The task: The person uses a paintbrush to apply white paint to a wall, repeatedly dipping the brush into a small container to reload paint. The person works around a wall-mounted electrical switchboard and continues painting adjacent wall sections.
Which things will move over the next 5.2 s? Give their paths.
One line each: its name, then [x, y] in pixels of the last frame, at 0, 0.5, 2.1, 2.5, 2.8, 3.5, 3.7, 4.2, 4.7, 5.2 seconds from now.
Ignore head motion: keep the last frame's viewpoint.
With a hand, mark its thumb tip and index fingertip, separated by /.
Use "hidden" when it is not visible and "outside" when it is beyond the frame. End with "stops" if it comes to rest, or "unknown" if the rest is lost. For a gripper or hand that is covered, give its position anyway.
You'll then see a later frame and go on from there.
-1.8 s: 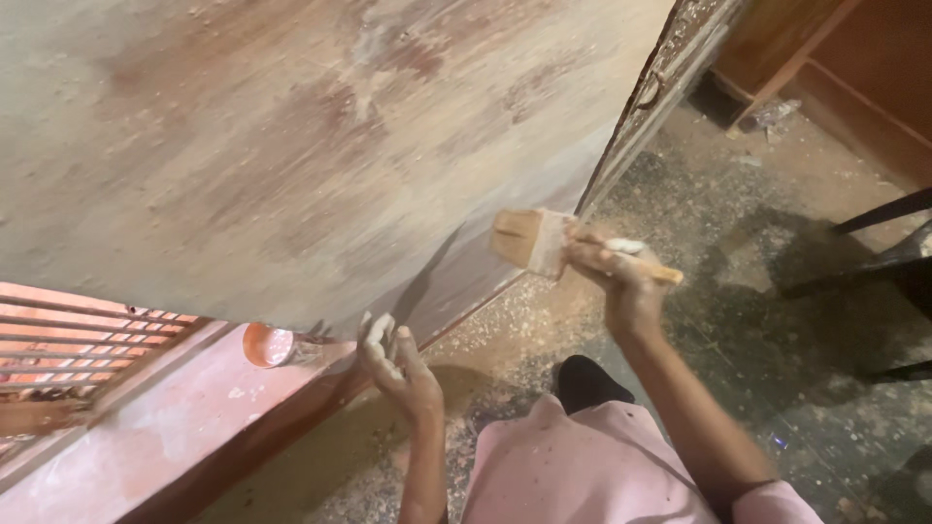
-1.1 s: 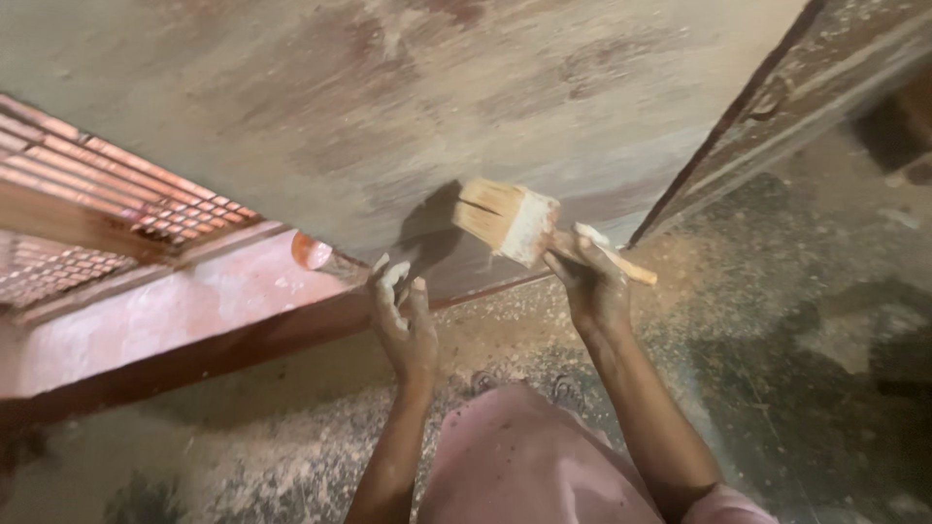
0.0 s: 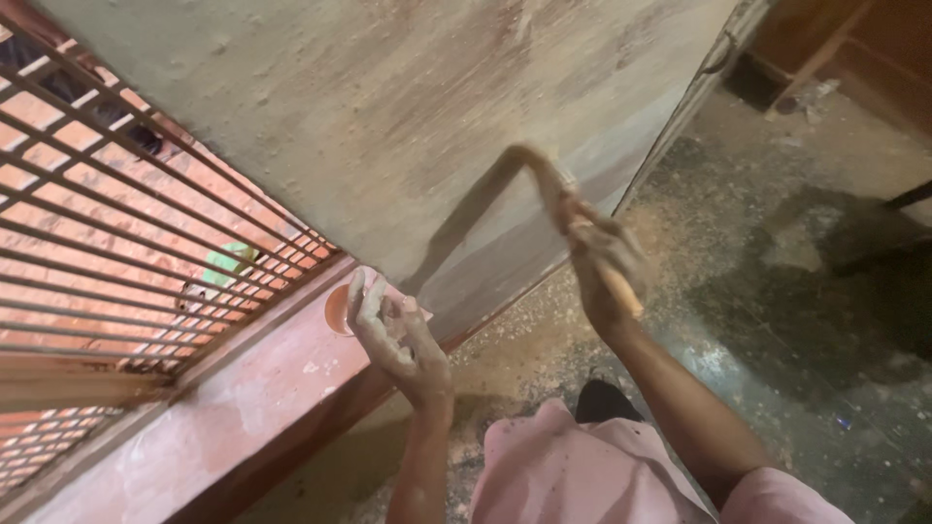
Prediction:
wooden-handled paintbrush: [571, 215] [482, 270] [599, 196] [451, 306] [564, 216] [548, 241] [546, 248] [487, 265] [515, 252] [670, 157]
left hand: [406, 304]/[381, 283] [408, 286]/[380, 265] [437, 292]/[412, 270] [421, 307]/[401, 290] [440, 300]/[420, 277] [472, 293]/[446, 277] [457, 304]/[429, 292] [423, 303]/[397, 284] [473, 269]/[453, 251] [561, 237]/[545, 220]
right hand: [593, 242]/[567, 219] [507, 272]/[502, 251] [585, 218]/[587, 201] [470, 339]/[469, 315] [555, 238]/[559, 238] [540, 265]/[546, 260] [547, 284]/[551, 285] [493, 292]/[491, 286] [525, 288]/[523, 277] [661, 192]/[663, 192]

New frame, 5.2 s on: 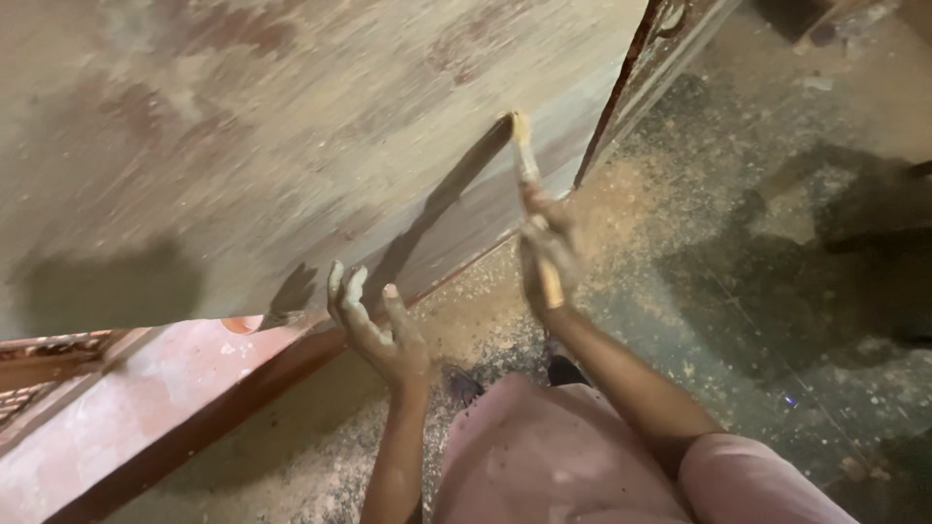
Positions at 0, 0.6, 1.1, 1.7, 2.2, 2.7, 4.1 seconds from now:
wooden-handled paintbrush: [532, 189] [604, 139] [499, 220] [539, 178] [497, 252] [353, 350] [195, 325]
left hand: [387, 289]/[363, 272] [421, 269]/[399, 248] [437, 252]/[417, 233] [462, 259]/[442, 239] [386, 347]/[364, 333] [257, 469]/[248, 457] [158, 378]/[166, 368]
right hand: [518, 232]/[517, 236] [591, 165]/[592, 171] [513, 236]/[508, 225] [532, 213]/[532, 208] [536, 267]/[531, 260] [379, 351]/[383, 326] [189, 330]/[187, 314]

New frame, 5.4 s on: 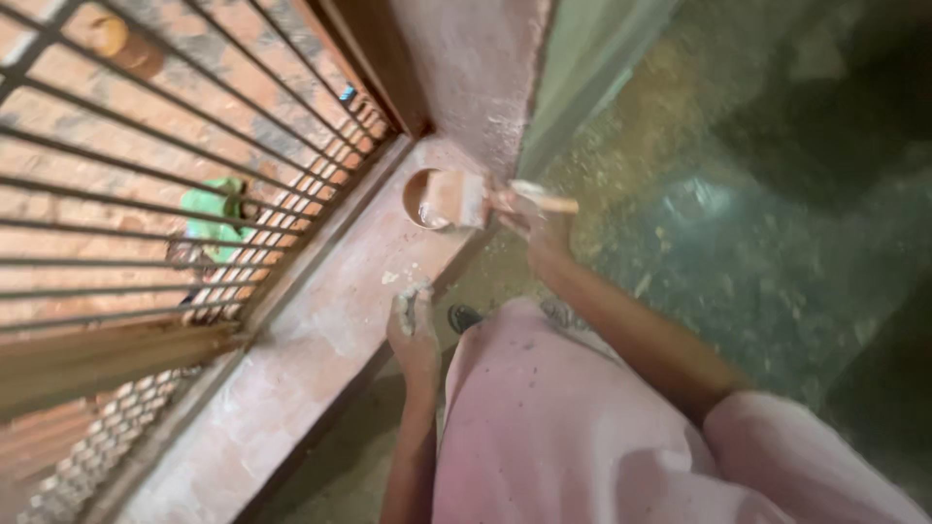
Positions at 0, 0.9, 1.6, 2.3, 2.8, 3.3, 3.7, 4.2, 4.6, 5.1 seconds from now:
wooden-handled paintbrush: [484, 199] [490, 213] [619, 187] hidden hidden hidden hidden hidden hidden hidden
left hand: [423, 292]/[426, 284] [451, 302]/[459, 291] [474, 244]/[485, 223] unknown
right hand: [511, 199]/[514, 187] [526, 218]/[525, 212] [664, 219]/[656, 201] unknown

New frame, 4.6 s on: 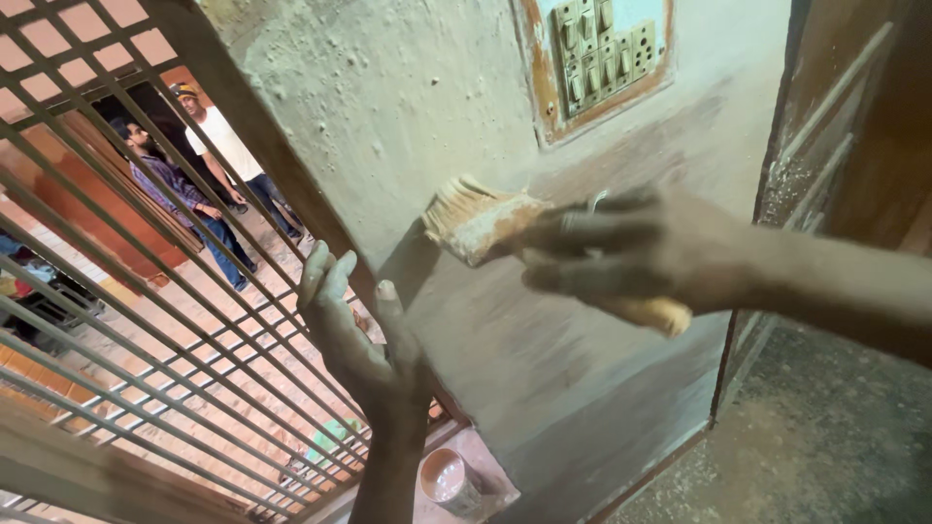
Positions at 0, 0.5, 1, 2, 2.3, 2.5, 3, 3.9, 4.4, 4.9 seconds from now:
wooden-handled paintbrush: [517, 233] [429, 102] [404, 198] [388, 139] [513, 252] [570, 153] [606, 230] [601, 268] [464, 349] [486, 331]
left hand: [383, 285]/[350, 256] [378, 296]/[349, 266] [360, 298]/[334, 269] [391, 316]/[363, 290] [444, 297]/[414, 270] [474, 274]/[442, 249] [522, 254]/[494, 231] [441, 336]/[419, 315] [391, 366]/[370, 341] [386, 384]/[365, 354]
right hand: [556, 274]/[523, 273] [478, 185]/[442, 169] [444, 224]/[421, 224] [436, 206]/[410, 193] [539, 281]/[512, 287] [608, 198]/[590, 191] [641, 267]/[624, 266] [608, 289]/[608, 269] [513, 360]/[506, 346] [511, 349]/[509, 337]

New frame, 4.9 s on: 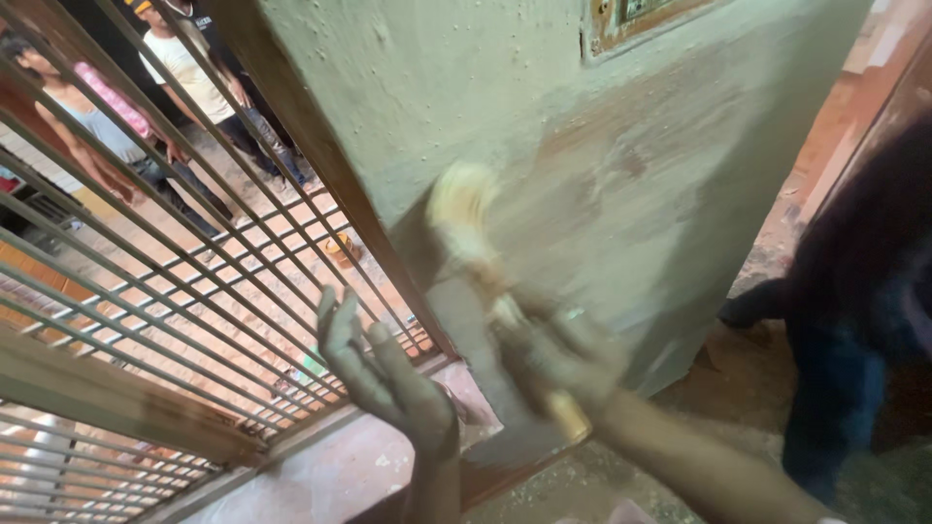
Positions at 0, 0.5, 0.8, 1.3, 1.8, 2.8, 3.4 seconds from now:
wooden-handled paintbrush: [492, 282] [576, 239] [464, 311] [576, 280] [571, 281] [530, 297] [772, 175]
left hand: [374, 333]/[352, 297] [401, 331]/[374, 302] [386, 329]/[363, 300] [406, 326]/[380, 297] [430, 330]/[408, 300] [441, 323]/[422, 296] [601, 252]/[572, 231]
right hand: [518, 304]/[519, 292] [583, 278]/[589, 268] [484, 362]/[480, 353] [564, 339]/[570, 328] [578, 318]/[586, 313] [545, 351]/[548, 343] [746, 224]/[759, 218]

